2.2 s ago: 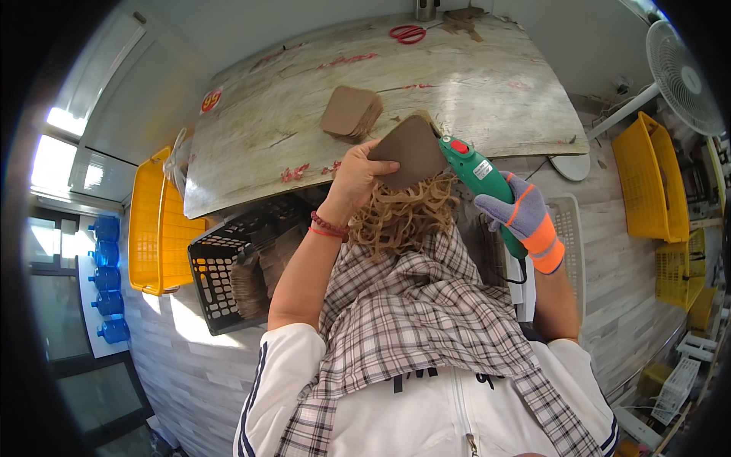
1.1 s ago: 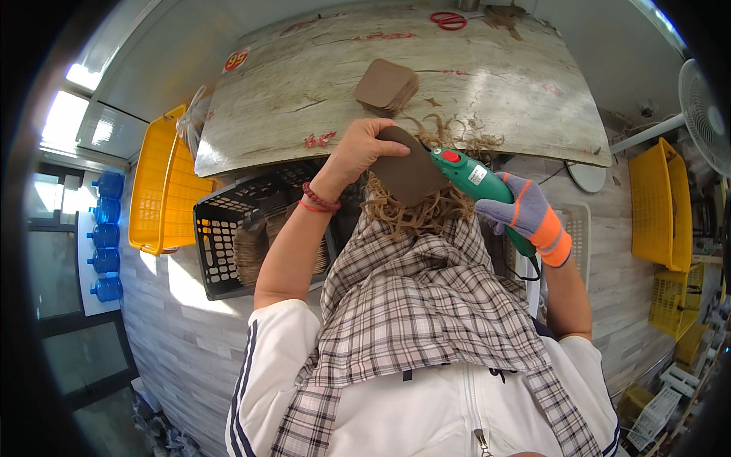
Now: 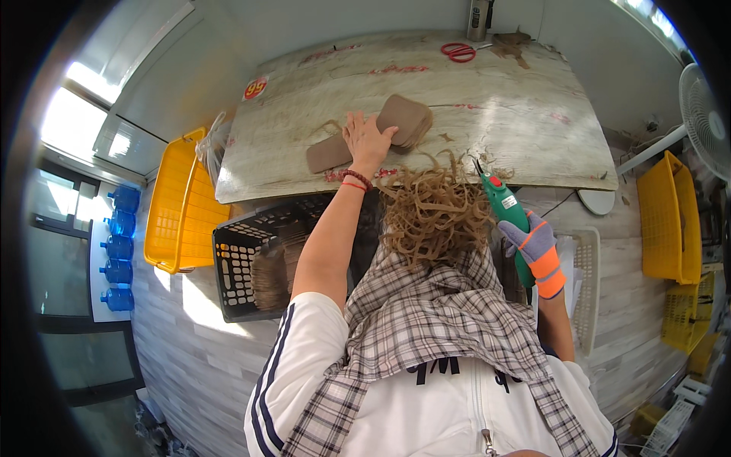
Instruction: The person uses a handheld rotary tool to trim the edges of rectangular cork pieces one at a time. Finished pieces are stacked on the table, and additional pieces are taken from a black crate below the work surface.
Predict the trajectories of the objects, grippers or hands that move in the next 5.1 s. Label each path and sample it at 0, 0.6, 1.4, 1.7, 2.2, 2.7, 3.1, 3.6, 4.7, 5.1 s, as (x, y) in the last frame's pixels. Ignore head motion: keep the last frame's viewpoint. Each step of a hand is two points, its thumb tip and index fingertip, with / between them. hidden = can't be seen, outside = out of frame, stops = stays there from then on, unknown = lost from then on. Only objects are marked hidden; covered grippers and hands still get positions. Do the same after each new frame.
green electric cutter: (508, 213) (506, 209) (511, 184) (521, 175) (528, 202) (517, 199) (510, 215) (489, 214) (498, 220) (502, 211)
brown cork piece: (401, 118) (408, 106) (453, 117) (465, 138) (451, 147) (450, 177) (423, 180) (432, 210) (330, 152) (330, 152)
brown cork piece: hidden hidden (402, 123) (402, 123) (402, 123) (402, 123) (402, 123) (402, 123) (403, 120) (409, 105)
left hand: (393, 129)/(373, 116) (398, 109)/(389, 108) (457, 131)/(445, 117) (467, 151)/(456, 137) (438, 160)/(439, 138) (437, 185)/(442, 163) (414, 165)/(414, 154) (432, 193)/(434, 184) (399, 136)/(376, 119) (402, 117)/(389, 112)
right hand: (502, 224)/(507, 217) (498, 217)/(504, 210) (498, 197)/(506, 195) (510, 186)/(516, 185) (521, 217)/(526, 207) (511, 217)/(516, 210) (508, 232)/(511, 223) (485, 235)/(492, 222) (491, 237)/(502, 221) (492, 225)/(507, 210)

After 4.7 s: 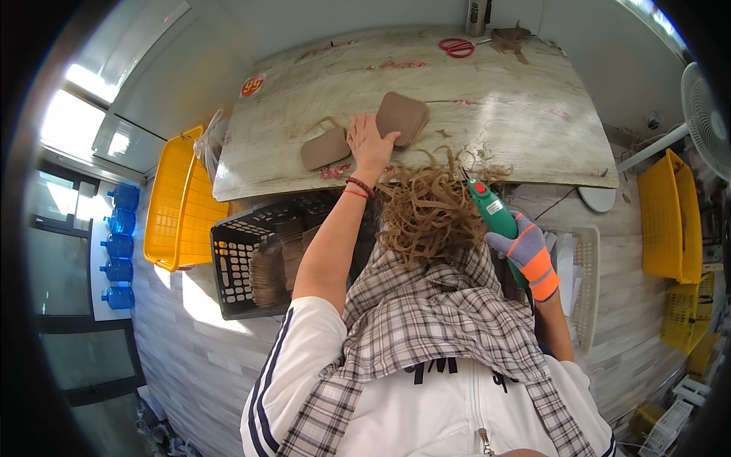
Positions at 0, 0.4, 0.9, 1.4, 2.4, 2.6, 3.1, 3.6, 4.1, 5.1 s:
green electric cutter: (496, 217) (500, 208) (508, 189) (521, 178) (518, 204) (514, 204) (501, 217) (476, 207) (503, 208) (505, 198)
brown cork piece: (400, 117) (406, 102) (436, 99) (465, 126) (452, 177) (448, 184) (422, 184) (428, 211) (330, 145) (323, 150)
brown cork piece: hidden hidden (399, 120) (399, 120) (399, 120) (399, 120) (399, 120) (399, 120) (399, 120) (419, 104)
left hand: (396, 132)/(373, 115) (399, 113)/(385, 108) (440, 116)/(428, 103) (469, 143)/(458, 129) (437, 186)/(444, 164) (431, 187)/(439, 168) (416, 166)/(417, 158) (429, 192)/(432, 180) (316, 135)/(305, 127) (420, 117)/(410, 109)
right hand: (489, 235)/(500, 218) (490, 223)/(505, 207) (495, 202)/(504, 196) (509, 191)/(516, 188) (509, 222)/(514, 208) (507, 220)/(512, 209) (500, 236)/(501, 221) (473, 227)/(479, 211) (496, 219)/(502, 211) (496, 210)/(504, 202)

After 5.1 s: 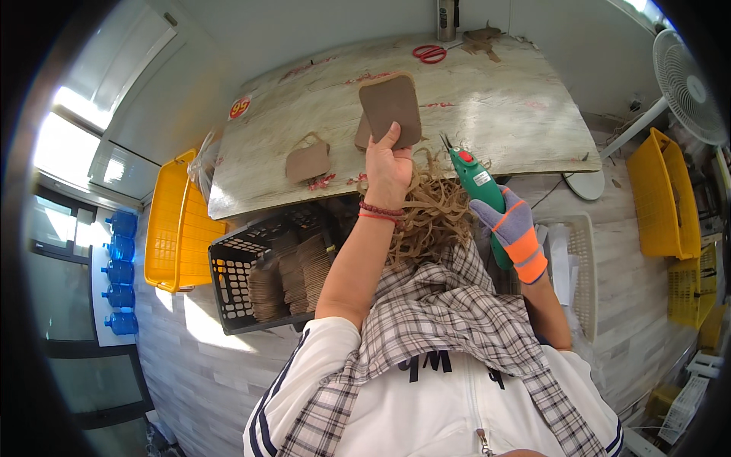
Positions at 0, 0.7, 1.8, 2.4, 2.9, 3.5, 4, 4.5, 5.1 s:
green electric cutter: (482, 191) (490, 172) (488, 190) (478, 206) (467, 209) (479, 201) (478, 206) (480, 207) (482, 185)
brown cork piece: (391, 111) (432, 128) (421, 175) (391, 181) (405, 206) (301, 161) stops
brown cork piece: hidden (377, 127) (377, 127) (377, 127) (377, 127) (377, 127) (377, 127) (383, 120) (404, 112)
left hand: (393, 122)/(383, 117) (437, 142)/(426, 133) (409, 183)/(412, 166) (379, 172)/(381, 159) (402, 191)/(405, 180) (289, 158)/(283, 151) (380, 138)/(355, 126) (384, 137)/(364, 124) (408, 122)/(398, 111)
right hand: (473, 203)/(482, 195) (477, 185)/(487, 180) (479, 209)/(487, 198) (477, 226)/(481, 213) (464, 231)/(471, 215) (472, 216)/(480, 205) (471, 218)/(480, 210) (473, 221)/(483, 211) (470, 198)/(481, 190)

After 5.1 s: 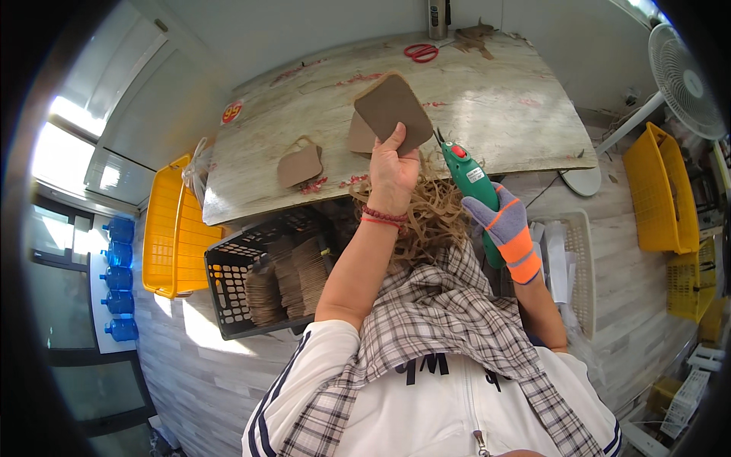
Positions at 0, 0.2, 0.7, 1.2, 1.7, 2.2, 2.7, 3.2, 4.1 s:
green electric cutter: (475, 186) (476, 186) (486, 172) (493, 204) (481, 198) (477, 211) (460, 208) (467, 198) (478, 203)
brown cork piece: (394, 114) (403, 119) (427, 149) (411, 167) (414, 188) (384, 185) (398, 210) (291, 164) (296, 167)
brown cork piece: (361, 134) (361, 134) (361, 134) (361, 134) (361, 134) (361, 134) (361, 134) (361, 134) (392, 144)
left hand: (399, 124)/(389, 113) (407, 130)/(397, 119) (431, 160)/(425, 147) (402, 177)/(406, 158) (404, 195)/(411, 177) (378, 168)/(375, 160) (400, 190)/(400, 181) (284, 157)/(280, 151) (374, 135)/(358, 127)
right hand: (464, 200)/(475, 191) (465, 198)/(475, 190) (475, 185)/(483, 181) (486, 223)/(494, 203) (473, 218)/(480, 203) (474, 231)/(477, 215) (456, 230)/(464, 213) (461, 213)/(468, 200) (470, 216)/(478, 206)

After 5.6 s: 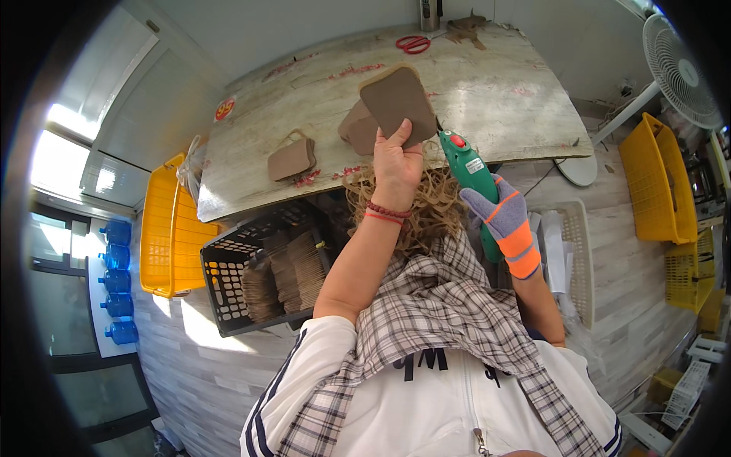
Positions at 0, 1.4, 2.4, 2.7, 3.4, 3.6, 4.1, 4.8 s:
green electric cutter: (474, 176) (479, 194) (464, 207) (449, 201) (475, 197) (474, 199) (480, 192) (475, 181)
brown cork piece: (399, 107) (408, 167) (388, 190) (395, 208) (288, 155) stops
brown cork piece: (363, 135) (363, 135) (363, 135) (363, 135) (363, 135) (363, 135) (385, 118) (399, 115)
left hand: (404, 120)/(390, 109) (397, 179)/(402, 157) (385, 174)/(384, 167) (395, 190)/(396, 181) (313, 142)/(300, 121) (369, 140)/(358, 115) (381, 128)/(373, 123) (407, 131)/(394, 117)
right hand: (463, 191)/(472, 185) (473, 211)/(480, 191) (462, 227)/(467, 212) (447, 224)/(456, 207) (467, 211)/(475, 200) (468, 214)/(476, 203) (473, 206)/(482, 194) (463, 196)/(472, 189)

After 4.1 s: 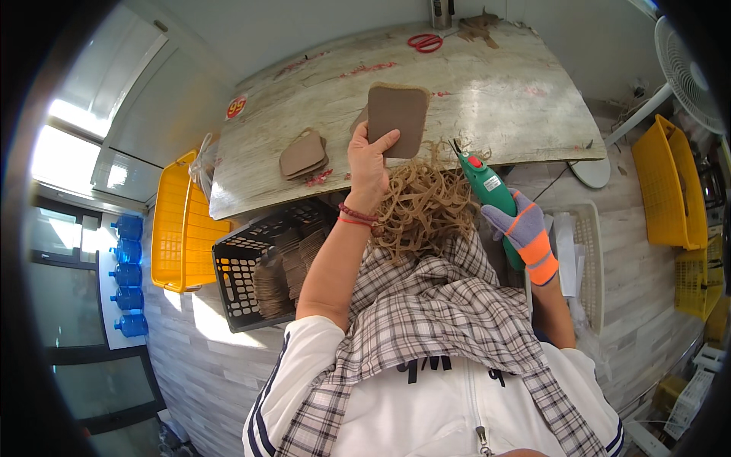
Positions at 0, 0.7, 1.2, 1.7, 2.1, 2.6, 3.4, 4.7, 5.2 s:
green electric cutter: (492, 194) (487, 184) (500, 172) (499, 200) (488, 194) (476, 208) (446, 199) (486, 189) (484, 181)
brown cork piece: (396, 120) (410, 116) (434, 147) (420, 166) (419, 181) (389, 180) (397, 208) (300, 154) (300, 154)
brown cork piece: (367, 119) (367, 119) (367, 119) (367, 119) (367, 119) (367, 119) (367, 119) (381, 111) (407, 112)
left hand: (393, 129)/(385, 123) (419, 132)/(405, 118) (436, 163)/(429, 147) (409, 180)/(414, 157) (406, 190)/(410, 170) (380, 166)/(379, 156) (394, 189)/(396, 176) (382, 119)/(373, 115) (416, 123)/(401, 111)
right hand: (485, 209)/(494, 196) (475, 199)/(484, 192) (489, 189)/(498, 181) (494, 220)/(501, 200) (482, 214)/(488, 200) (476, 228)/(478, 211) (445, 221)/(452, 201) (476, 202)/(486, 193) (473, 196)/(481, 188)

